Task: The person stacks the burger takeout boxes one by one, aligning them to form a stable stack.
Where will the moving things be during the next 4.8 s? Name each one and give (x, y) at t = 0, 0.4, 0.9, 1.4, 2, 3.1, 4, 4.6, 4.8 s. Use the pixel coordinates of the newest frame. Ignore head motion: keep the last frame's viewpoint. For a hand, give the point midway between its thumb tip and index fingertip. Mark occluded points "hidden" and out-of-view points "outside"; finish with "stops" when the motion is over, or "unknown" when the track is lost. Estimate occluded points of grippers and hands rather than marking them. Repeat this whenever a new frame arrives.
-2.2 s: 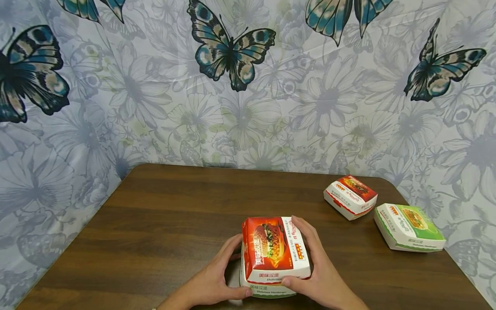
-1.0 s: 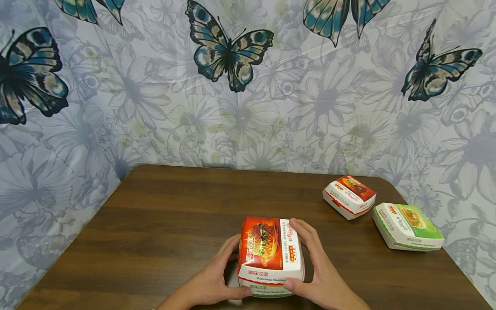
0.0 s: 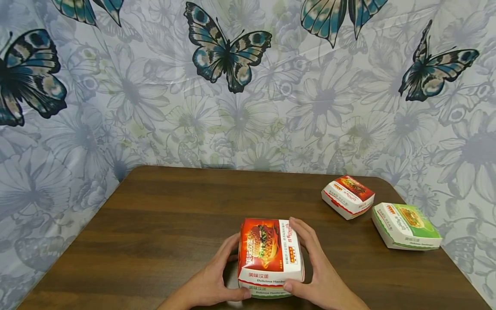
left hand: (247, 264) (242, 259) (237, 256) (235, 248) (241, 225) (251, 233) (252, 234) stops
right hand: (286, 254) (287, 254) (289, 251) (291, 250) (295, 247) (310, 236) (341, 219) (354, 215) (361, 213)

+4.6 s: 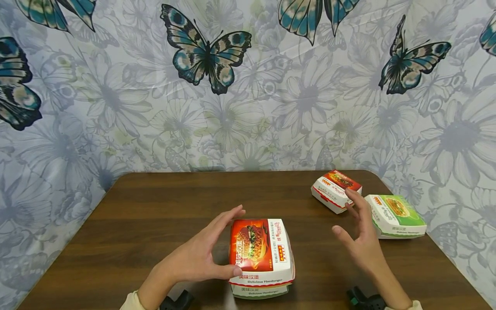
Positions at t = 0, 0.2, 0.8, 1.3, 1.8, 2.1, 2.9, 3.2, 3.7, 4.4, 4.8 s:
right hand: (341, 209) (348, 207) (371, 203) (383, 203) (394, 202) (399, 203) (407, 206) (410, 209) (408, 213) (408, 217) (410, 219)

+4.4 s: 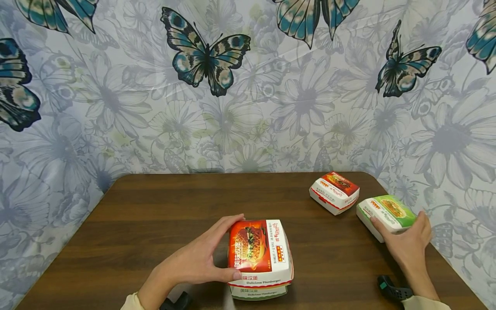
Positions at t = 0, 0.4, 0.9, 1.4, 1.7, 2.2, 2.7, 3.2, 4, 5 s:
right hand: (404, 217) (406, 219) (406, 220) (406, 219) (406, 219) (407, 218) (407, 216) (407, 214) (404, 211) (398, 207)

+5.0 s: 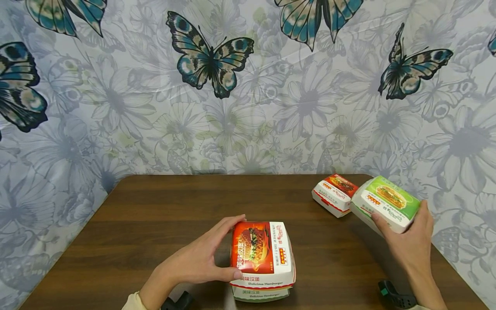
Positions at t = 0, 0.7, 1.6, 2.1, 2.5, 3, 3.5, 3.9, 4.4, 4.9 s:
green and white burger box: (385, 205) (381, 201) (374, 199) (370, 197) (368, 197) (361, 196) (354, 197) (350, 198) (341, 199) (331, 201)
right hand: (401, 208) (399, 206) (392, 202) (389, 200) (385, 200) (380, 198) (374, 198) (371, 198) (361, 200) (349, 203)

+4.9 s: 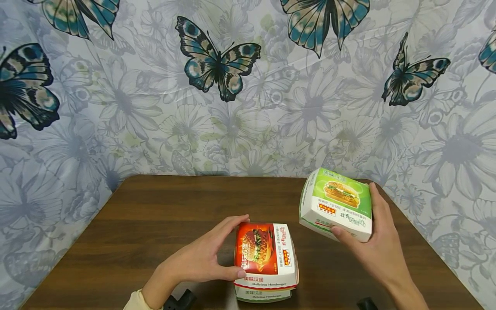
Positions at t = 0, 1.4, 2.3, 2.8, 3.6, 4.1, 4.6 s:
green and white burger box: (336, 206) (297, 218) (277, 227) (272, 232) (267, 234) stops
right hand: (354, 208) (311, 219) (291, 227) (285, 230) (278, 230) stops

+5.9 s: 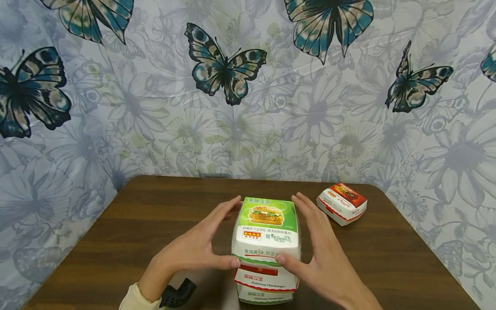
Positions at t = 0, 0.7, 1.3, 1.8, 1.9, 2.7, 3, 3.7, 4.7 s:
left hand: (239, 229) (248, 221) (252, 218) (253, 219) (253, 218) (252, 217) (253, 215) (253, 215) (258, 220)
right hand: (284, 227) (300, 210) (320, 193) (337, 184) (339, 183) (367, 174) (372, 173) (380, 174) (386, 184)

